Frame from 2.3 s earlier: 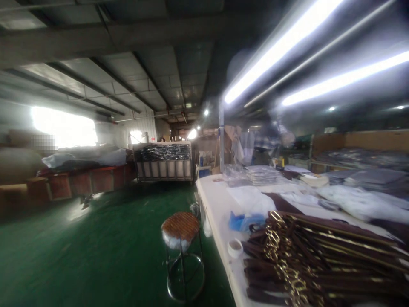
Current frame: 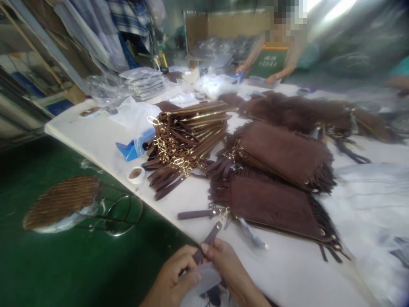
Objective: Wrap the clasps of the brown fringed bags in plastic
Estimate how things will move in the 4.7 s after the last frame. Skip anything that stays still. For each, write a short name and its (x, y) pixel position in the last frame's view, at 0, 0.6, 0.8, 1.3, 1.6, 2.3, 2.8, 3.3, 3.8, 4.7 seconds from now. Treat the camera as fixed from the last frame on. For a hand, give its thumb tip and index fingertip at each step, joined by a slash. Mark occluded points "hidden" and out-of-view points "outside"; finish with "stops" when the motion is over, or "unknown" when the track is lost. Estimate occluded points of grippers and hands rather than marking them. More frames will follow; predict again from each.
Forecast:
long clear plastic sleeve: (201, 283) (178, 277) (178, 278) (177, 278) (178, 279) (179, 279) (191, 274) (191, 258) (204, 246) (213, 233)
left hand: (200, 274)/(196, 283) (179, 263)/(179, 272) (180, 265)/(180, 272) (180, 263)/(178, 274) (181, 266)/(180, 275) (183, 261)/(180, 275) (197, 257)/(200, 265) (196, 250)/(191, 259) (207, 229)/(207, 241) (220, 214)/(219, 226)
right hand: (204, 245)/(204, 252) (210, 233)/(208, 238) (209, 233)/(208, 238) (210, 233)/(208, 240) (209, 234)/(208, 240) (207, 236)/(206, 239) (207, 239)/(209, 241) (225, 221)/(220, 226) (221, 225)/(219, 234) (235, 223)/(230, 212)

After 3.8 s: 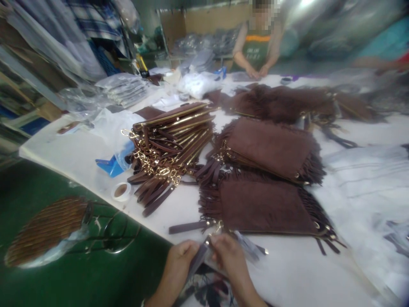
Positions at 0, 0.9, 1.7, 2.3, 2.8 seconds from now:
long clear plastic sleeve: (197, 263) (206, 246) (216, 246) (217, 246) (211, 250)
left hand: (199, 243)/(201, 256) (211, 225)/(212, 236) (220, 220)/(221, 230) (222, 218)/(222, 228) (217, 234)/(211, 233)
right hand: (213, 236)/(213, 246) (228, 231)/(222, 221) (227, 235)/(223, 226) (227, 223)/(226, 225) (232, 220)/(225, 218)

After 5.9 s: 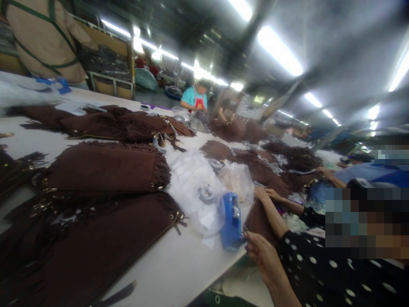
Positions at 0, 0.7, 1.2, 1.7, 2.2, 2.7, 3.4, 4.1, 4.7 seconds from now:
right hand: (249, 234)/(247, 235) (226, 264)/(228, 270) outside outside outside outside outside outside outside

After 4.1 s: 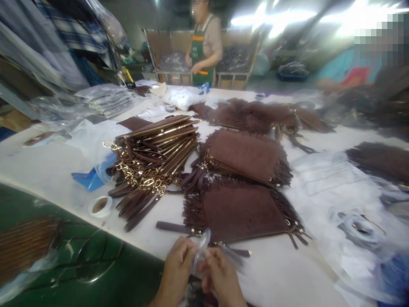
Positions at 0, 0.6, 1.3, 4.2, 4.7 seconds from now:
long clear plastic sleeve: (196, 263) (199, 265) (195, 272) (188, 286) (188, 286)
left hand: (196, 246)/(197, 256) (197, 256)/(203, 255) (198, 252)/(204, 258) (207, 264)/(208, 276) (210, 262)/(206, 268)
right hand: (207, 250)/(204, 256) (204, 244)/(202, 256) (205, 246)/(203, 258) (206, 254)/(199, 261) (253, 265)/(247, 259)

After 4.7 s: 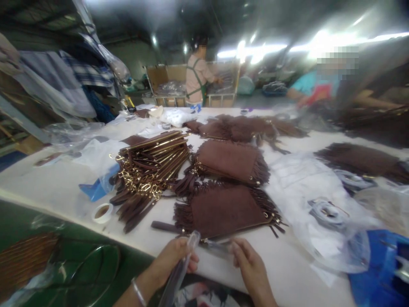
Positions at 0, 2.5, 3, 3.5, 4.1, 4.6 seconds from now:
brown fringed bag with wrist strap: (225, 211) (264, 183) (317, 163) (359, 161) stops
long clear plastic sleeve: (179, 273) (261, 218) (267, 200) (373, 161) stops
brown fringed bag with wrist strap: hidden (232, 206) (232, 206) (232, 206) (225, 214) (221, 217)
left hand: (196, 244)/(194, 252) (302, 232)/(299, 244) (280, 195)/(277, 199) (179, 236)/(182, 227) (195, 246)/(196, 243) (194, 255)/(196, 239)
right hand: (232, 244)/(229, 244) (323, 178)/(323, 185) outside unknown

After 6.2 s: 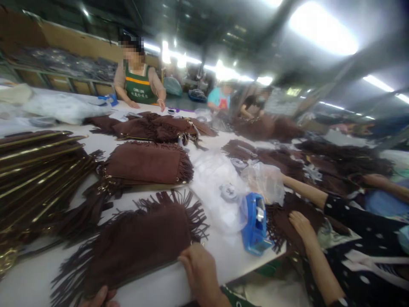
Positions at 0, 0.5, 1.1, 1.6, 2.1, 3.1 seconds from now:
brown fringed bag with wrist strap: (141, 245) (151, 236) (162, 227) stops
small clear plastic piece: hidden hidden (232, 245) (227, 271) (226, 280) (165, 291)
right hand: (183, 256)/(184, 261) (235, 262)/(228, 251) (235, 278)/(233, 262) (243, 282)/(233, 273) (236, 272)/(240, 286) (171, 274)/(177, 288)

